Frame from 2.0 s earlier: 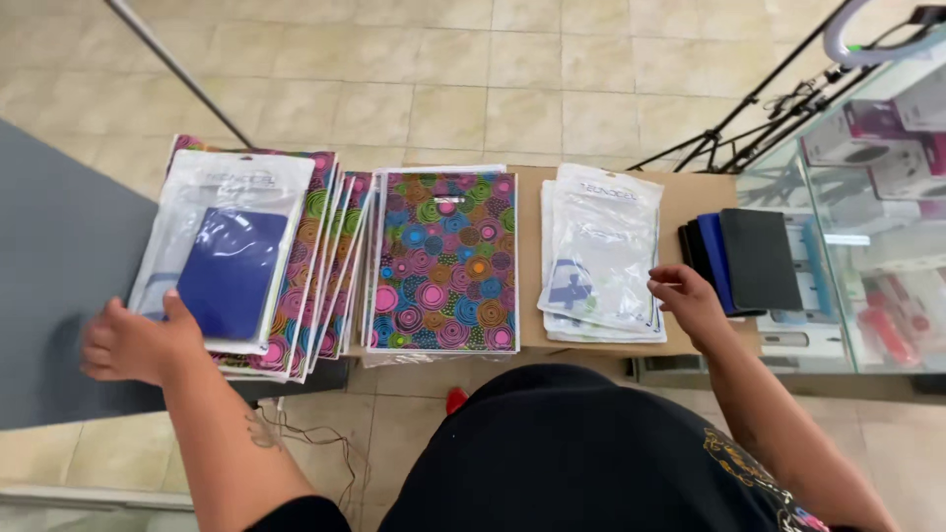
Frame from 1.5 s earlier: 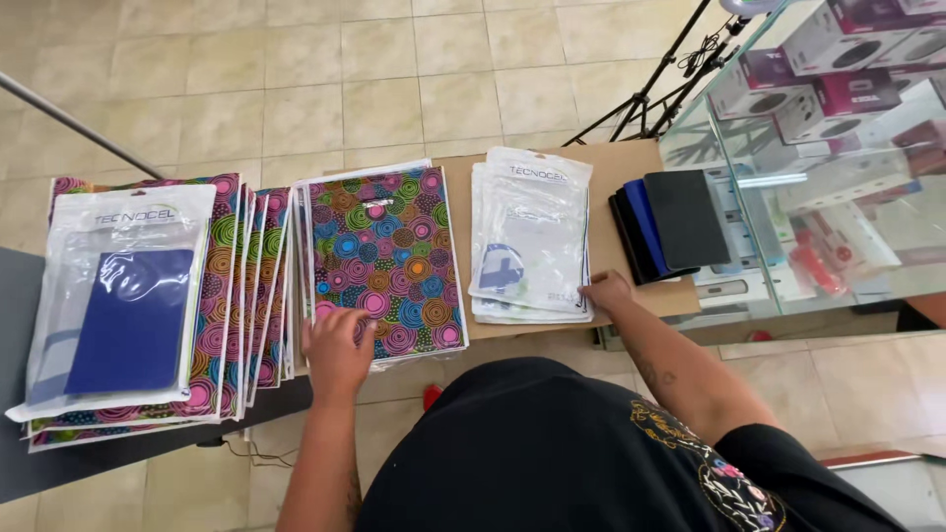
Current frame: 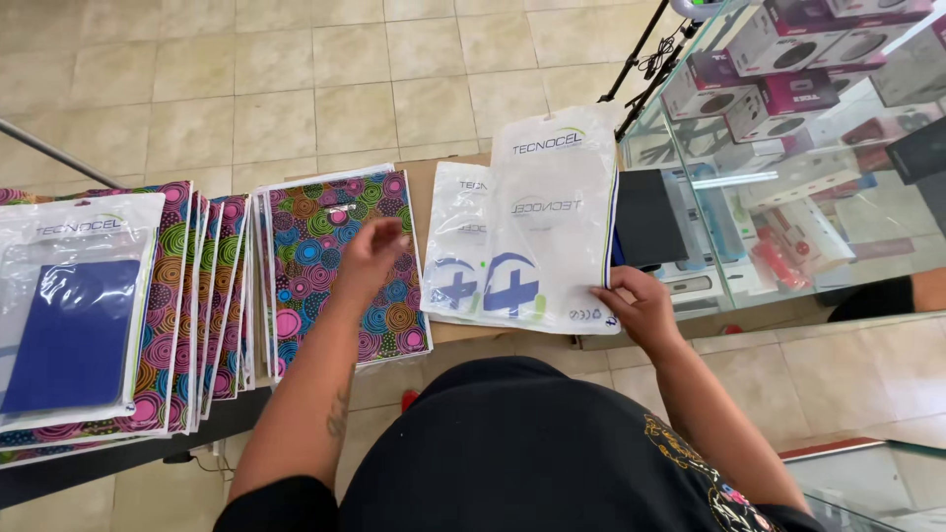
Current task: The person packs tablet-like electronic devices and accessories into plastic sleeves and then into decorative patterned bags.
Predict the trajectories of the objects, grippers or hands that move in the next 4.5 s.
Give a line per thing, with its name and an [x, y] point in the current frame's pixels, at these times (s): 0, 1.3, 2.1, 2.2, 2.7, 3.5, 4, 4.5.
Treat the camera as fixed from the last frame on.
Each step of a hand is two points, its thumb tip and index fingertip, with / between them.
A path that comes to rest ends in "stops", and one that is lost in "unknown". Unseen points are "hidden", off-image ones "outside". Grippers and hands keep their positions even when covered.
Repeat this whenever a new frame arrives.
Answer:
white Tecnocel plastic sleeve: [551, 222] [500, 256] [480, 318] [484, 317] [520, 334] [510, 310] [506, 313] [538, 316]
black tablet case: [650, 216] [650, 216] [650, 216] [650, 216] [650, 216] [651, 210] [590, 308] [536, 326]
left hand: [408, 241]/[399, 223] [483, 253]/[465, 203] [410, 322]/[409, 305] [415, 324]/[414, 306] [452, 332]/[451, 326] [437, 331]/[453, 323] [439, 334]/[465, 328] [490, 351]/[484, 350]
right hand: [593, 288]/[600, 289] [561, 273]/[563, 274] [551, 321]/[551, 325] [556, 316]/[554, 319] [653, 246]/[656, 271] [683, 267]/[688, 266] [714, 307]/[703, 298] [577, 326]/[576, 291]

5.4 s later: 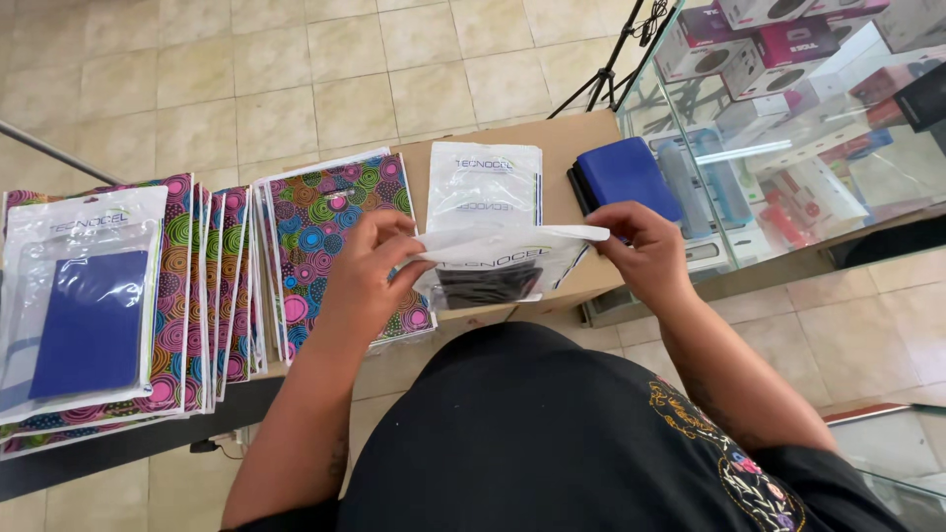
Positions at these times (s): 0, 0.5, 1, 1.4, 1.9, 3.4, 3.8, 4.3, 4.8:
white Tecnocel plastic sleeve: [503, 262] [508, 271] [508, 290] [513, 306] [525, 303] [523, 316] [518, 313] [503, 305] [544, 270]
black tablet case: [489, 284] [509, 286] [502, 301] [505, 321] [519, 313] hidden hidden [491, 318] [529, 292]
left hand: [430, 261]/[419, 256] [410, 276]/[405, 232] [415, 286]/[412, 261] [428, 290]/[425, 276] [462, 296]/[456, 289] [515, 301]/[500, 303] [511, 299]/[502, 296] [446, 301]/[410, 307] [390, 274]/[383, 283]
right hand: [591, 232]/[591, 218] [607, 225]/[607, 223] [591, 265]/[592, 263] [574, 284]/[574, 283] [566, 283]/[568, 279] [522, 307]/[527, 300] [517, 301]/[527, 294] [565, 273]/[573, 272] [587, 246]/[609, 259]

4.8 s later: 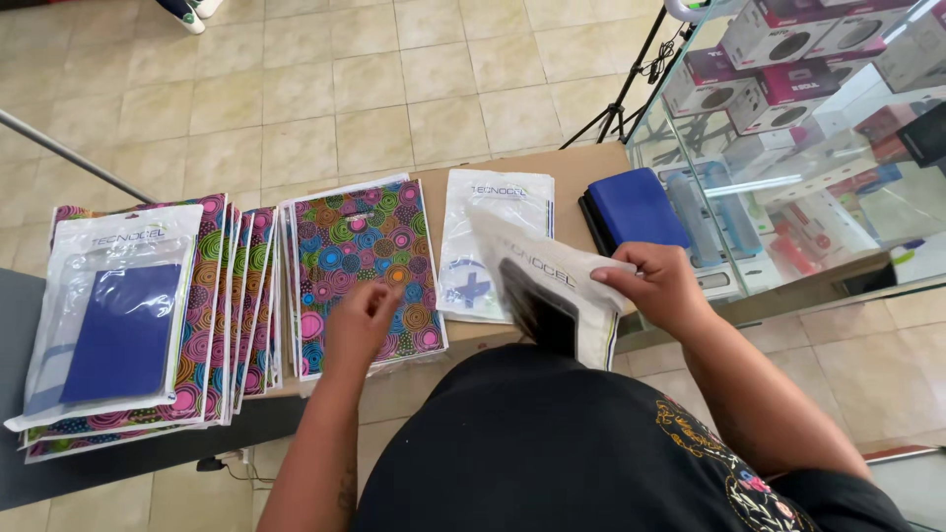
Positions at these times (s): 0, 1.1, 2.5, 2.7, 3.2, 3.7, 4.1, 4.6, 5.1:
white Tecnocel plastic sleeve: [554, 288] [573, 186] hidden [522, 285] stops
black tablet case: [540, 310] [516, 224] hidden [441, 200] stops
Tecnocel sleeve with blue tablet case: [114, 313] [114, 313] [459, 208] [501, 237] [585, 255] [553, 134] [522, 103] [564, 143] [564, 162]
colorful circle-patterned bag: [367, 275] [367, 275] [367, 275] [367, 275] [378, 274] [381, 229] [402, 246] [390, 242] [408, 243]
left hand: [405, 293]/[397, 302] [493, 293]/[488, 276] [420, 245]/[413, 256] [372, 213]/[371, 200] [366, 215]/[363, 211] [395, 207]/[426, 195] [435, 236]/[443, 236] [460, 228]/[465, 247] [453, 224]/[464, 236]
right hand: [596, 269]/[616, 282] [563, 285]/[572, 261] [496, 256]/[509, 257] [553, 300]/[566, 285] [620, 321]/[633, 309] [634, 240]/[653, 213] [587, 182]/[598, 171] [581, 217]/[599, 193] [585, 233]/[601, 208]

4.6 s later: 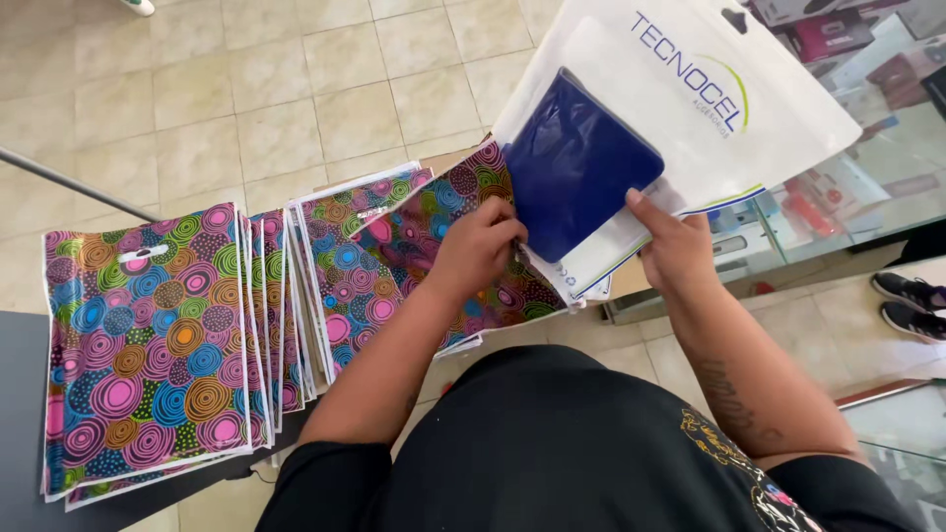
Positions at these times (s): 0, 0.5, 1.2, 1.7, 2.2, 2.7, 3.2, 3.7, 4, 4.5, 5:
Tecnocel sleeve with blue tablet case: [650, 133] [647, 155] [659, 151] [642, 151] [562, 114] [474, 157] [412, 191] [428, 255] hidden hidden hidden
colorful circle-patterned bag: [451, 251] [475, 253] [483, 292] [493, 289] [488, 260] [466, 271] [462, 299] [459, 280] [483, 277] [494, 288] [436, 257]
left hand: [510, 224]/[517, 244] [505, 222]/[520, 234] [528, 234]/[448, 131] [474, 212]/[472, 187] [439, 225]/[432, 214] [383, 250]/[368, 236] [360, 277]/[344, 262] [369, 259]/[351, 243] [354, 245]/[343, 241] [384, 227]/[380, 214] [6, 332]/[20, 348]
right hand: [631, 201]/[647, 174] [636, 218]/[652, 190] [647, 217]/[647, 183] [634, 226]/[632, 188] [585, 249]/[608, 198] [613, 228]/[624, 190] [606, 254]/[622, 220] [622, 268]/[647, 259] [614, 232]/[641, 220] [527, 342]/[536, 293] [512, 255]/[507, 242]

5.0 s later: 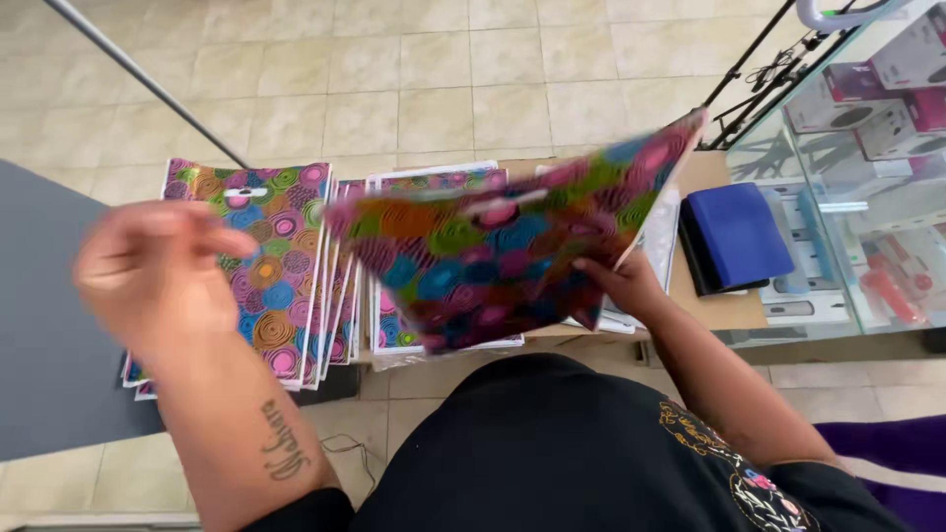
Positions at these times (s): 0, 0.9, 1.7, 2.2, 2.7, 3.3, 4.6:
white Tecnocel plastic sleeve: [659, 244] [659, 244] [659, 244] [659, 244] [627, 240] [681, 231] [812, 159]
black tablet case: [606, 249] [606, 249] [606, 249] [606, 249] [598, 266] [641, 264] [720, 183]
colorful circle-patterned bag: [503, 251] [246, 207] [226, 269] stops
colorful circle-patterned bag: [446, 266] [446, 266] [446, 266] [446, 266] [446, 266] [469, 256] [485, 254]
left hand: [175, 211]/[179, 228] [224, 316]/[231, 318] [358, 283]/[349, 267] [531, 355]/[530, 337] [527, 344]/[511, 306] [508, 327]/[498, 313] [552, 248]/[528, 241]
right hand: [579, 262]/[576, 249] [423, 263]/[410, 238] [695, 262]/[698, 254] [697, 281]/[699, 266] [645, 262]/[644, 255] [676, 270]/[676, 267] [759, 252]/[771, 234]

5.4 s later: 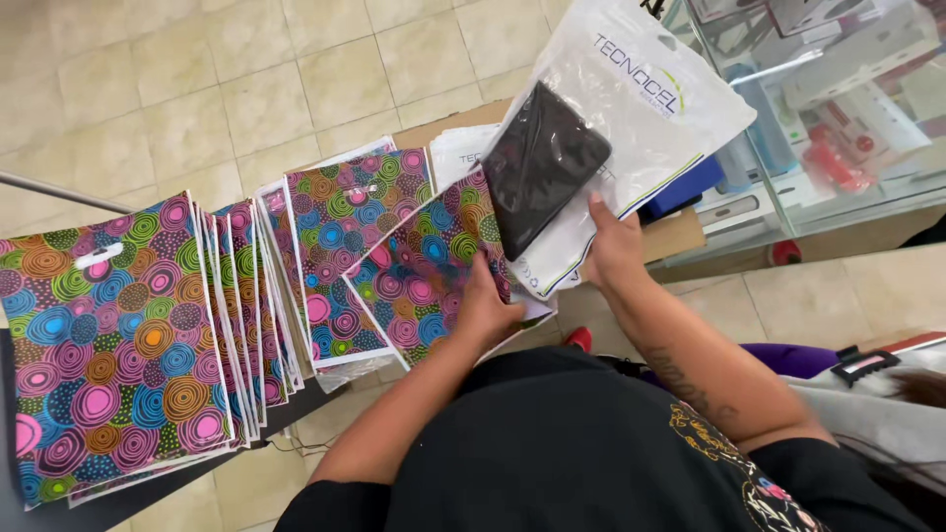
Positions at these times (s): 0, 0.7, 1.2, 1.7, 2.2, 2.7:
white Tecnocel plastic sleeve: [606, 140] [507, 214] [420, 229] [323, 285] [330, 359] hidden
black tablet case: [541, 167] [484, 254] [412, 275] hidden hidden hidden
colorful circle-patterned bag: [436, 273] [475, 304] [447, 318] [389, 327] [352, 370] [154, 283]
left hand: [523, 305]/[482, 249] [455, 265]/[412, 225] [401, 306]/[381, 278] [313, 343]/[286, 327] [239, 429]/[209, 429] outside
right hand: [595, 192]/[603, 175] [546, 266]/[535, 254] [590, 214]/[573, 206] [463, 255]/[460, 249] [389, 366]/[386, 326] [206, 262]/[203, 247]

